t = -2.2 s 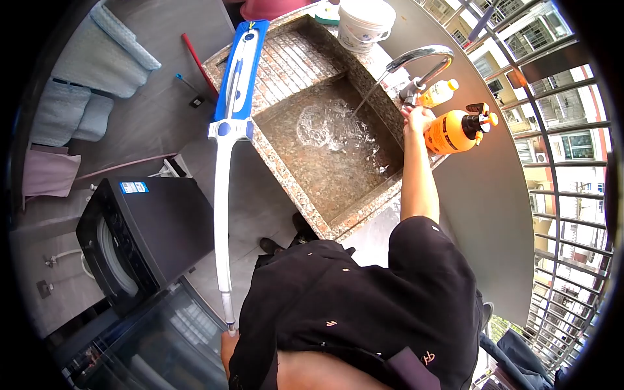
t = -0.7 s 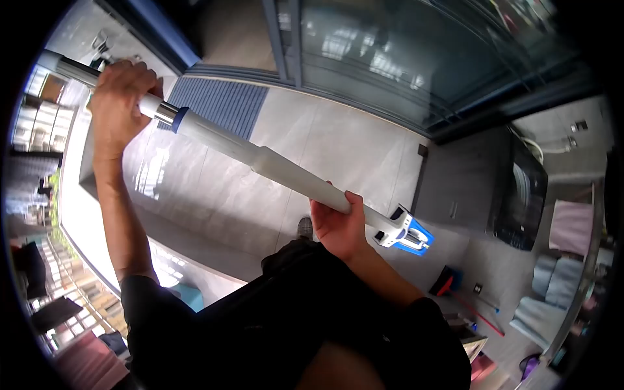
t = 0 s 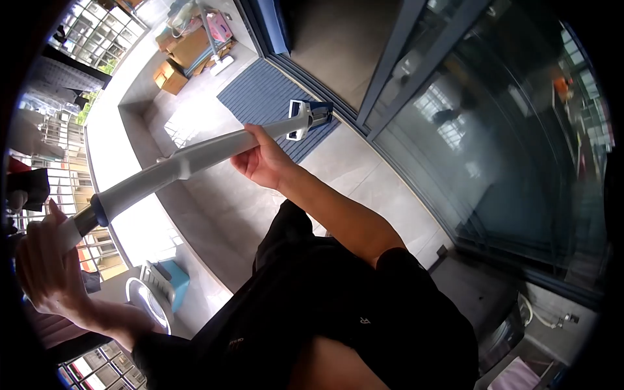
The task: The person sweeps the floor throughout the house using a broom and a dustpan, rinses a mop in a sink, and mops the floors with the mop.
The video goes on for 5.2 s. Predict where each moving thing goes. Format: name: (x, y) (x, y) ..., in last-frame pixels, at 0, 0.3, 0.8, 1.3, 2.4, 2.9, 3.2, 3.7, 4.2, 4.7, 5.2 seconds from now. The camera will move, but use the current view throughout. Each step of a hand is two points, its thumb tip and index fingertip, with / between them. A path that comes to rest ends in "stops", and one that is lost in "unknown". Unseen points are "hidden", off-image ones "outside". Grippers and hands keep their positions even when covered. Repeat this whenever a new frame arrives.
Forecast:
white and blue flat mop: (210, 153) (213, 73) (299, 11) outside outside outside outside outside outside outside outside
left hand: (52, 218)/(47, 215) (121, 107)/(118, 110) (255, 6)/(251, 8) outside outside outside outside outside outside outside outside
right hand: (248, 125)/(244, 134) (241, 67)/(239, 72) (320, 15)/(319, 18) outside outside outside outside outside unknown

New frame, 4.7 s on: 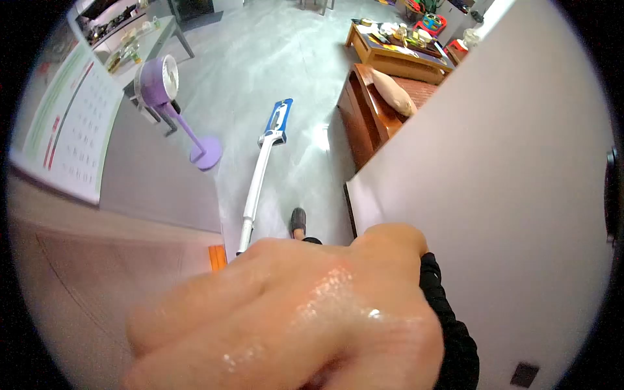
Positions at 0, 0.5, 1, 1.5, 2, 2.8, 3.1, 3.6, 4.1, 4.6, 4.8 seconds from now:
white and blue flat mop: (255, 187) (260, 66) (251, 40) (253, 10) outside outside outside outside outside stops
left hand: (252, 266)/(250, 268) (233, 143)/(231, 147) (237, 75)/(234, 78) (244, 26)/(241, 27) (250, 0)/(248, 2) outside outside outside outside outside outside
right hand: outside outside (314, 70)/(316, 73) (321, 55)/(321, 58) outside outside outside outside outside outside outside

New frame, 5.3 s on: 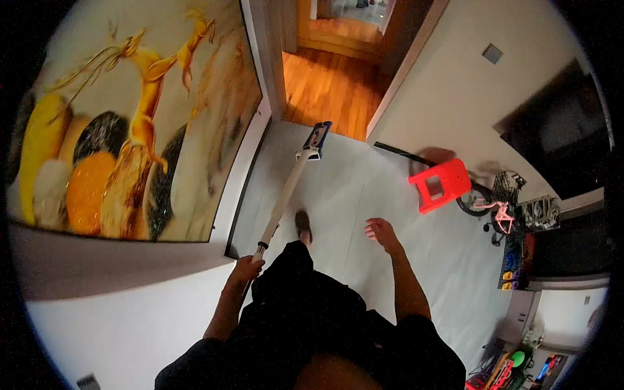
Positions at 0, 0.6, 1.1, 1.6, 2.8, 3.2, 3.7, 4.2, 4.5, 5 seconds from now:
white and blue flat mop: (283, 200) (307, 85) (311, 47) (290, 36) (235, 35) (234, 33) (230, 24) (216, 18) (206, 15) (195, 16)
left hand: (263, 262)/(260, 265) (299, 114)/(295, 119) (310, 69)/(307, 75) (295, 37)/(295, 41) (241, 36)/(242, 38) (240, 35)/(241, 37) (233, 23)/(233, 25) (218, 19)/(219, 20) (207, 17)/(208, 17) (196, 16)/(196, 17)
right hand: (373, 223)/(369, 222) (398, 149)/(394, 153) (298, 64)/(301, 69) (289, 63)/(291, 64) (239, 45)/(242, 45) (237, 43)/(239, 43) (231, 32)/(232, 34) (217, 25)/(217, 26) (206, 20)/(206, 20) (194, 21)/(194, 21)

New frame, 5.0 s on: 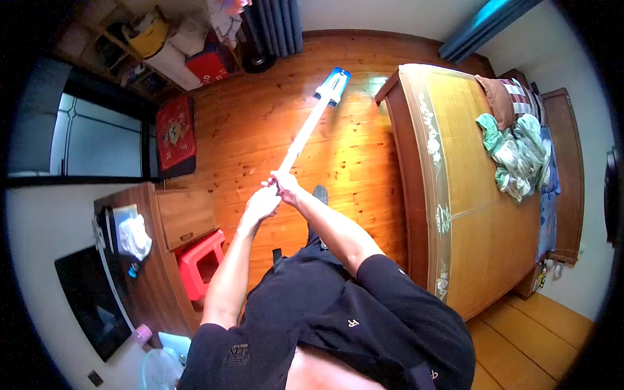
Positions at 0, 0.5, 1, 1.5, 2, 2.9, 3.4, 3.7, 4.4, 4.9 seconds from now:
white and blue flat mop: (300, 141) (319, 123) (333, 70) (382, 32) (419, 18) (457, 8) (493, 32) (493, 42) (473, 54) (446, 46)
left hand: (279, 196)/(275, 194) (246, 226)/(239, 218) (262, 97)/(262, 95) (324, 29)/(326, 31) outside/(378, 1) outside (475, 14)/(476, 15) (477, 23)/(481, 25) (445, 23)/(452, 28) (412, 2)/(420, 9)
right hand: (271, 172)/(271, 175) (287, 154)/(288, 159) (317, 93)/(319, 95) (357, 44)/(359, 45) (397, 28)/(397, 29) (442, 17)/(441, 17) (480, 34)/(479, 35) (481, 45)/(481, 45) (456, 52)/(455, 56) (419, 41)/(419, 45)

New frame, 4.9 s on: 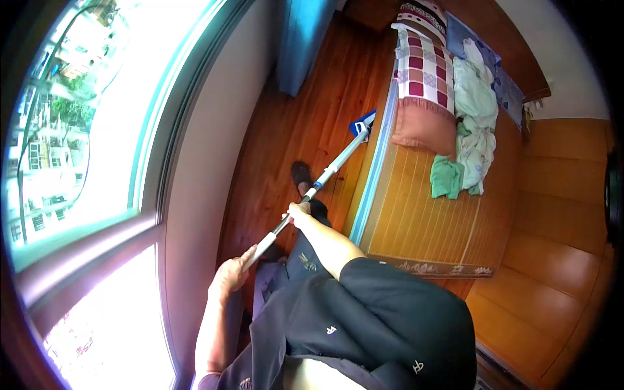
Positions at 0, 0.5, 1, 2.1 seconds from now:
white and blue flat mop: (322, 180) (295, 264) (280, 280) (309, 191)
left hand: (245, 270)/(253, 246) (219, 346)/(226, 328) (186, 364)/(190, 347) (242, 294)/(243, 282)
right hand: (289, 203)/(294, 205) (276, 260)/(278, 260) (257, 276)/(257, 281) (296, 199)/(297, 199)

